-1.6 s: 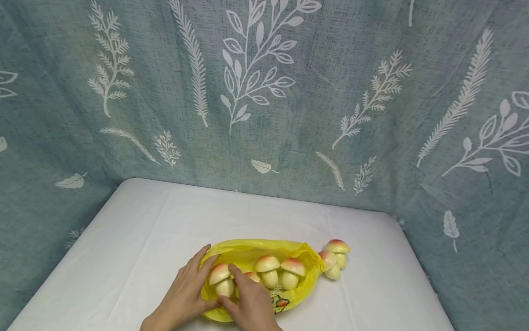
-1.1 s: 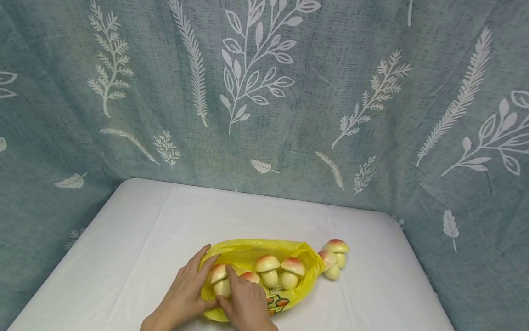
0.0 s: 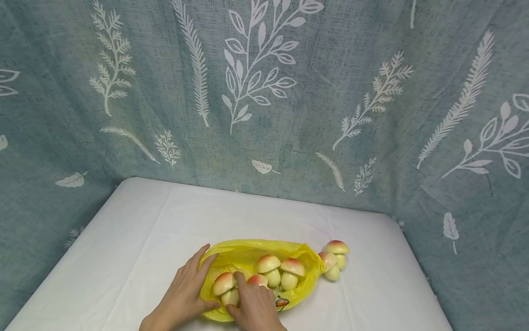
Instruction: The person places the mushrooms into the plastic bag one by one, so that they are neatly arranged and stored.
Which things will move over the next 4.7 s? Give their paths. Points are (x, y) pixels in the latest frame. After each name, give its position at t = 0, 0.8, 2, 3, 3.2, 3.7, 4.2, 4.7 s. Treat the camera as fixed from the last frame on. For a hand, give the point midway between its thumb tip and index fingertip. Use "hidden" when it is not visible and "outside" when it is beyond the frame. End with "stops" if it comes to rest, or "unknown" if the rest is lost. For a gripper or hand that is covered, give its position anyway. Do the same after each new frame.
red-capped toy mushroom: (329, 266) (329, 266) (329, 266) (329, 266) (328, 263) (329, 265) (333, 264) (328, 252)
red-capped toy mushroom: (337, 253) (337, 253) (337, 253) (337, 253) (337, 253) (342, 251) (353, 255) (349, 255)
right hand: (238, 286) (240, 297) (256, 278) (340, 259) (336, 260) (334, 261) (339, 262) (335, 253)

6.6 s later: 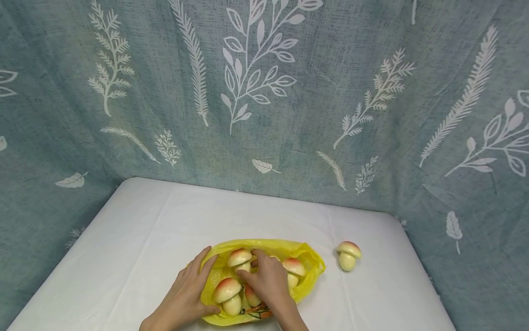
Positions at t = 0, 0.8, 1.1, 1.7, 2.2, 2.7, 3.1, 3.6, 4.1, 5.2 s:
red-capped toy mushroom: (348, 256) (348, 256) (348, 256) (348, 256) (348, 256) (348, 256) (348, 256) (349, 253) (350, 254) (281, 263)
right hand: (251, 258) (253, 259) (256, 256) (260, 257) (285, 254) (348, 250) (364, 254) (359, 251) (360, 252) (294, 256)

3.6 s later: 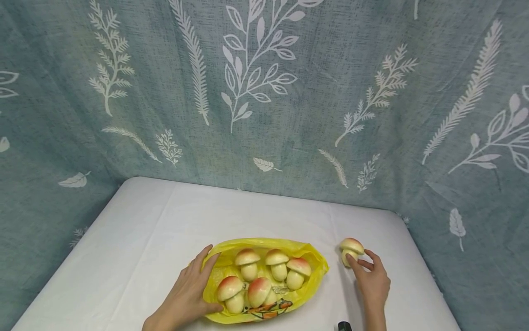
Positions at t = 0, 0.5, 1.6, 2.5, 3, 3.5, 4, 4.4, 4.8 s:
red-capped toy mushroom: (351, 251) (352, 252) (283, 261) (272, 275) (268, 276) stops
right hand: (361, 249) (362, 250) (295, 255) (282, 268) (277, 269) (276, 270) (276, 270) (277, 269) (282, 267)

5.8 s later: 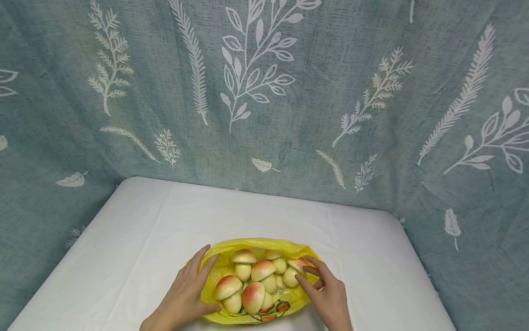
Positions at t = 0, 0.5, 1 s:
right hand: (305, 262) (314, 262) (321, 261)

